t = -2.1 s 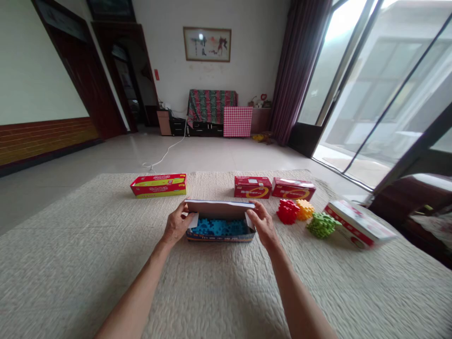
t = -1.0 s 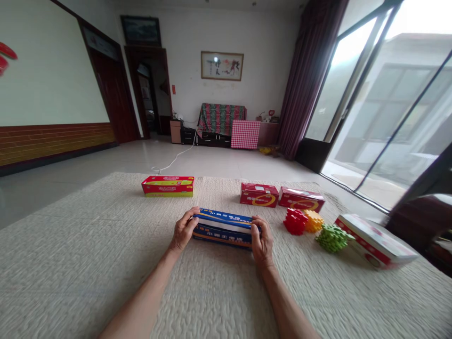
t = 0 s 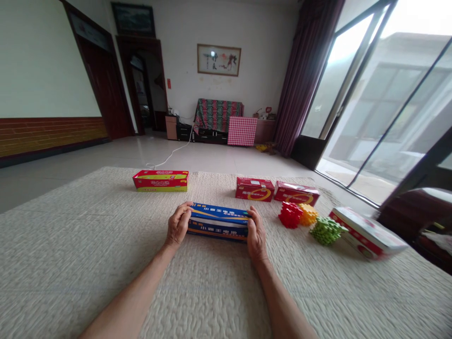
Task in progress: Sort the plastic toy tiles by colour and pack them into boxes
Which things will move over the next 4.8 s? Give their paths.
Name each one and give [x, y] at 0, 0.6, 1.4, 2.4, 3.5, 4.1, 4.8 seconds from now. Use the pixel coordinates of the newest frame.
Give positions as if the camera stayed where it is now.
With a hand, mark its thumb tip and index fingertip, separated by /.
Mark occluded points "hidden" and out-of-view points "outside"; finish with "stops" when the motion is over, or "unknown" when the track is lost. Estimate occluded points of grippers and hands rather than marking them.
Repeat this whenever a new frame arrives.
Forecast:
blue cardboard box: [219, 222] [217, 220] [212, 208] [212, 190] [209, 183] stops
red cardboard box with yellow swirl: [254, 189] [254, 189] [254, 189] [254, 189] [256, 189] [244, 213] [240, 223]
left hand: [189, 210]/[192, 212] [186, 209]/[191, 208] [191, 213]/[192, 200] [205, 194]/[208, 185] [245, 189]/[248, 189] [227, 209]/[232, 212] [223, 224]/[226, 224]
right hand: [251, 220]/[247, 211] [247, 219]/[246, 206] [237, 221]/[235, 214] [238, 213]/[234, 208] [256, 206]/[257, 195] [254, 210]/[250, 203] [250, 224]/[245, 216]

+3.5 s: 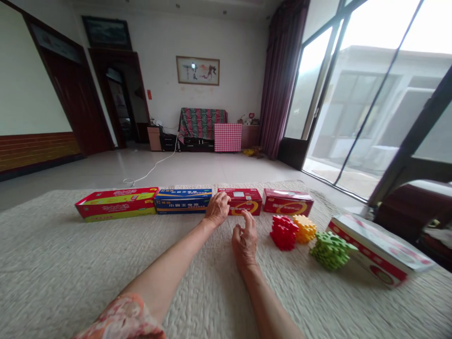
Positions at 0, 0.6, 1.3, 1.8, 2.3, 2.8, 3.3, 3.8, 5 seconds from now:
red cardboard box with yellow swirl: [239, 202] [221, 245] [214, 263] [212, 261] [214, 260] [215, 256] [217, 255] [216, 253] [216, 240]
left hand: [227, 203]/[231, 202] [199, 239]/[205, 244] [190, 266]/[196, 265] [188, 266]/[194, 265] [187, 269]/[193, 269] [186, 269]/[194, 265] [182, 261]/[189, 245] [165, 245]/[172, 242] [187, 231]/[195, 213]
right hand: [240, 226]/[241, 210] [235, 235]/[230, 226] [231, 258]/[223, 246] [229, 246]/[222, 243] [235, 214]/[240, 210] [232, 232]/[239, 210] [264, 237]/[254, 224] [253, 239]/[254, 242] [253, 239]/[242, 216]

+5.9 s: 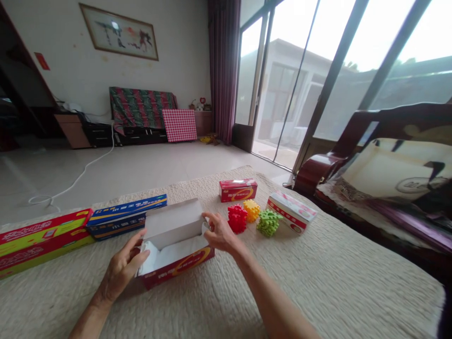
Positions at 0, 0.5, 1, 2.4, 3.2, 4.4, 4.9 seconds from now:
red triangular toy tile: hidden hidden hidden [235, 209] [228, 257] stops
solid red square toy tile: hidden hidden hidden hidden hidden [238, 214] [178, 242]
left hand: [148, 250]/[145, 231] [149, 243]/[152, 226] [151, 242]/[162, 233] [150, 244]/[164, 233] [152, 244]/[164, 233] [150, 242]/[161, 230] [145, 245]/[161, 228]
right hand: [209, 234]/[201, 217] [210, 233]/[201, 217] [209, 233]/[202, 218] [238, 213]/[232, 209] [236, 260]/[227, 260] [243, 216]/[233, 210] [181, 249]/[173, 240]

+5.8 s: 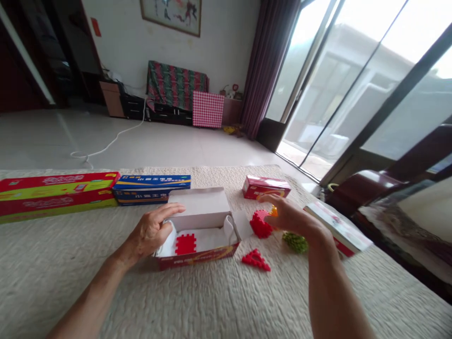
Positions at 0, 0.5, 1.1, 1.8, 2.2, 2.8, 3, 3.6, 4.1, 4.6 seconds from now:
solid red square toy tile: hidden [263, 220] [226, 219] [214, 235] [213, 240] stops
red square window toy tile: hidden hidden hidden hidden hidden [262, 219] [268, 210] [192, 233] [186, 243] [186, 243]
right hand: [269, 217]/[257, 202] [276, 224]/[258, 212] [231, 229]/[222, 214] [220, 238]/[215, 229] [260, 215]/[252, 205] [270, 224]/[258, 213] [266, 217]/[259, 204] [192, 245]/[190, 230] [227, 214]/[223, 207] [271, 226]/[256, 214]

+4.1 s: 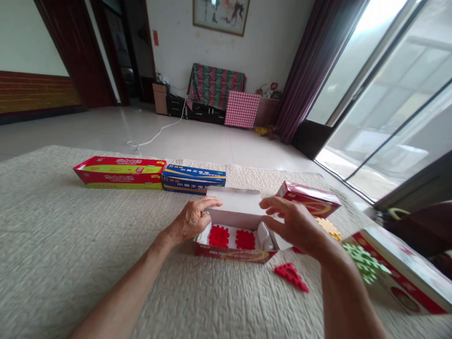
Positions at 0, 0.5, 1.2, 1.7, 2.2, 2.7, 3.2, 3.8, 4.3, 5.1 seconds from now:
red square window toy tile: hidden [297, 232] [248, 227] [247, 238] stops
red square window toy tile: hidden hidden hidden hidden hidden [295, 233] [300, 221] [223, 230] [219, 237] [219, 237]
right hand: [264, 217]/[259, 209] [310, 241]/[292, 224] [253, 238]/[247, 220] [253, 242]/[248, 225] [294, 227]/[284, 213] [307, 242]/[287, 226] [298, 226]/[290, 211] [223, 238]/[215, 223] [284, 224]/[273, 209] [308, 245]/[293, 233]

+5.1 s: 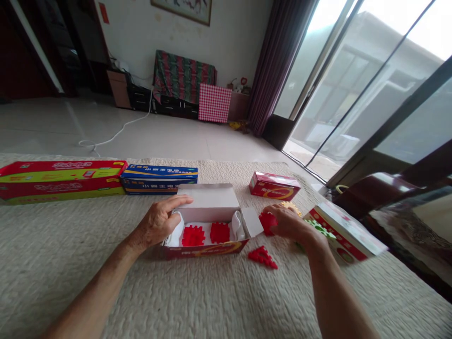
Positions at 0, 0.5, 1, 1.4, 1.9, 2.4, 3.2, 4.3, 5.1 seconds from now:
red square toy tile: [268, 220] [268, 221] [267, 220] [273, 208] [223, 224] [220, 232] stops
red square window toy tile: hidden hidden hidden hidden hidden hidden [266, 224] [199, 225] [192, 236]
right hand: [277, 227]/[264, 219] [272, 229]/[265, 221] [271, 225]/[265, 219] [272, 215]/[268, 208] [229, 236]/[222, 225] [245, 223]/[237, 215] [270, 232]/[266, 226] [196, 237]/[192, 219] [275, 220]/[263, 212]

